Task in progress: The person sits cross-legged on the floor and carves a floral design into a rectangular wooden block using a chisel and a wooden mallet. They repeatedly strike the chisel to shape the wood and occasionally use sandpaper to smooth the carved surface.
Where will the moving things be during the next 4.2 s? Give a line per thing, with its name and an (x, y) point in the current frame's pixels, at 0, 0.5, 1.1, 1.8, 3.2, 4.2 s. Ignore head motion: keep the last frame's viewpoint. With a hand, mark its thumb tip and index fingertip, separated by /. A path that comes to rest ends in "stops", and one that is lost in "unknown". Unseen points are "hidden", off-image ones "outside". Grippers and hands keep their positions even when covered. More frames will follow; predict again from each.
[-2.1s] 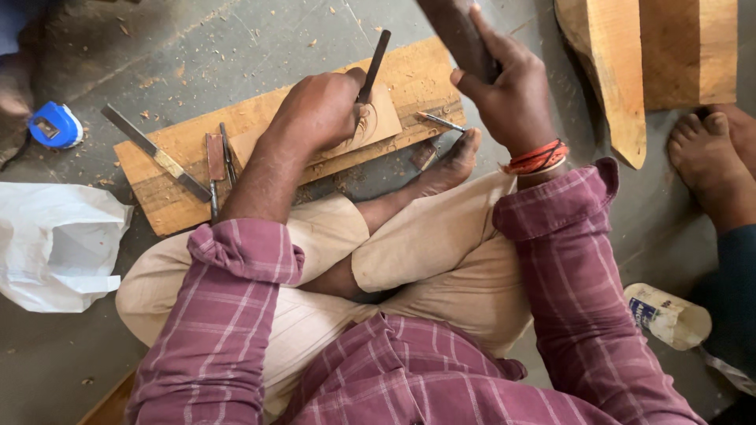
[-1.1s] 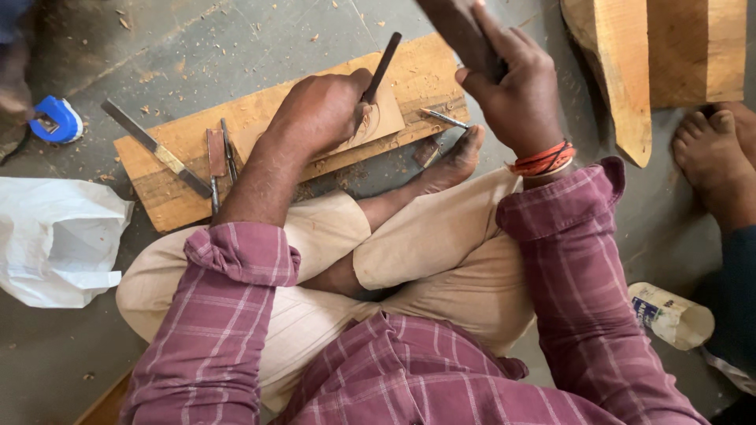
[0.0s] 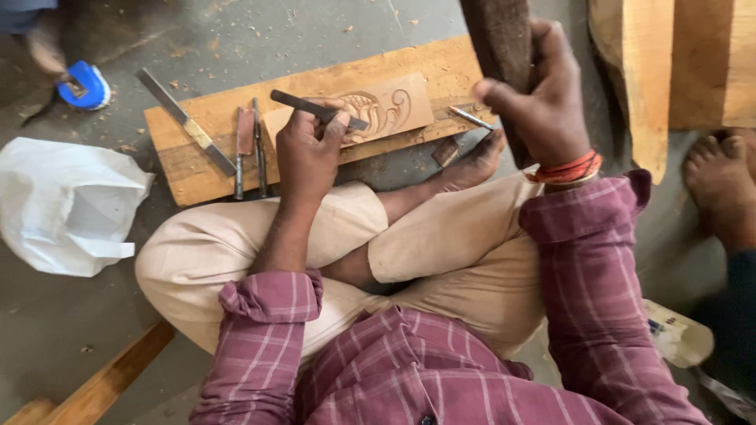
flat steel chisel: (319, 110) (327, 112) (332, 113) (341, 109) (357, 118) (337, 127)
dark wooden mallet stick: (506, 59) (454, 55) (384, 66) (391, 57) (427, 82) (550, 51)
left hand: (342, 116)/(336, 108) (350, 117)/(339, 112) (354, 117)/(344, 113) (360, 117)/(352, 110) (367, 120)/(355, 119) (364, 121)/(355, 119)
right hand: (474, 87)/(509, 33) (453, 113)/(472, 37) (402, 121)/(412, 20) (393, 75)/(344, 14) (399, 87)/(337, 43) (528, 47)/outside

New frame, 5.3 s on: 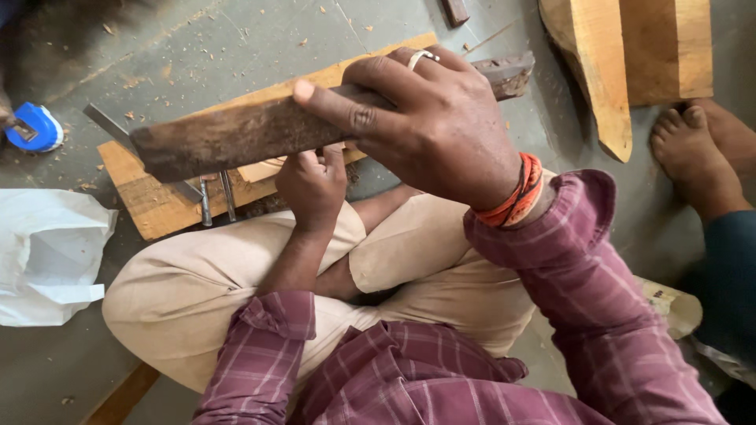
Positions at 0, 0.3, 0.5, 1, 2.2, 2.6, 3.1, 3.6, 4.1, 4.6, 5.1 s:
flat steel chisel: hidden hidden hidden (329, 162) (338, 167) (435, 137) (406, 124) stops
dark wooden mallet stick: (337, 116) (372, 101) (378, 100) (457, 39) (491, 62) (519, 87) (513, 67) (479, 135) (476, 136) (488, 138) (474, 140)
left hand: (334, 137)/(325, 153) (335, 139)/(324, 145) (336, 138)/(324, 146) (360, 151)/(354, 145) (342, 151)/(349, 136) (444, 147)/(436, 145) (445, 132)/(428, 138) (440, 139)/(433, 138) (438, 136)/(434, 131) (440, 138)/(433, 135) (444, 129)/(437, 121)
right hand: (354, 124)/(300, 93) (365, 116)/(299, 88) (366, 112)/(307, 82) (443, 82)/(477, 5) (497, 46)/(483, 54) (534, 71)/(511, 82) (522, 68)/(514, 48) (461, 159)/(499, 122) (458, 162)/(502, 124) (469, 161)/(511, 127) (460, 159)/(498, 123)

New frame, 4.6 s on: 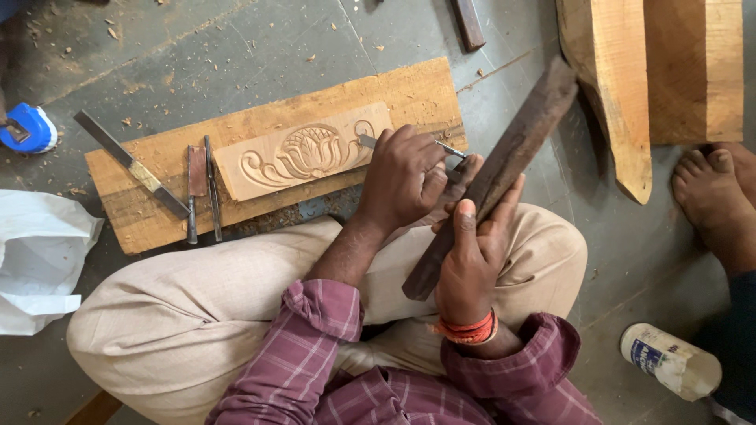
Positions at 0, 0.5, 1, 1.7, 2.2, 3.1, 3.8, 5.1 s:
flat steel chisel: (409, 159) (406, 156) (325, 130) (310, 183) (317, 172) hidden hidden hidden
dark wooden mallet stick: (491, 179) (476, 178) (495, 177) (448, 185) (333, 222) (308, 202) (329, 202) (327, 160)
left hand: (441, 171)/(434, 166) (446, 162)/(440, 152) (336, 133)/(340, 128) (313, 180)/(312, 171) (337, 192)/(321, 175) (331, 179)/(317, 164) (338, 181)/(324, 166) (338, 162)/(339, 152)
right hand: (467, 203)/(517, 169) (458, 199)/(504, 162) (484, 193)/(516, 156) (416, 231)/(470, 162) (350, 237)/(299, 211) (307, 215)/(244, 203) (331, 219)/(270, 203) (304, 186)/(255, 163)

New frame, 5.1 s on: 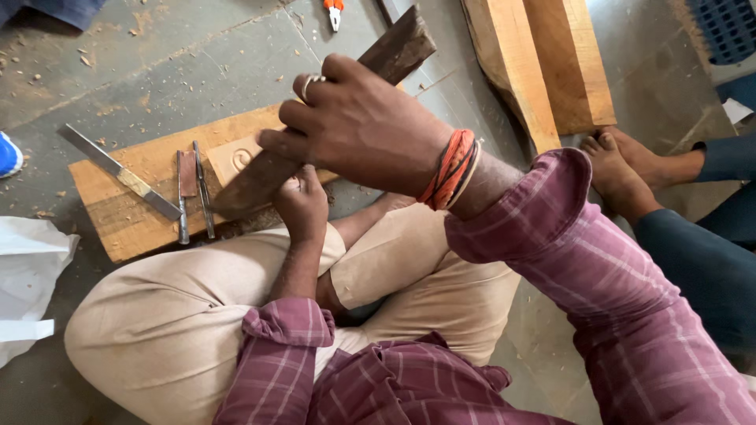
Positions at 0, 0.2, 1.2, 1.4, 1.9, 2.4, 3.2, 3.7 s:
flat steel chisel: hidden hidden (303, 136) (310, 133) (316, 127) (314, 124) (298, 107) (278, 114)
dark wooden mallet stick: (325, 118) (326, 111) (340, 87) (355, 81) (376, 73) (388, 66) (460, 84) (457, 90)
left hand: (307, 161)/(305, 155) (305, 153)/(309, 155) (309, 131)/(307, 136) (312, 124)/(310, 127) (318, 121)/(319, 118) (320, 121)/(320, 117) (306, 115)/(303, 99) (290, 111)/(275, 89)
right hand: (306, 144)/(262, 126) (303, 135)/(263, 114) (324, 105)/(284, 59) (334, 95)/(297, 47) (357, 102)/(334, 30) (370, 96)/(355, 31) (485, 41)/(463, 59) (482, 48)/(458, 61)

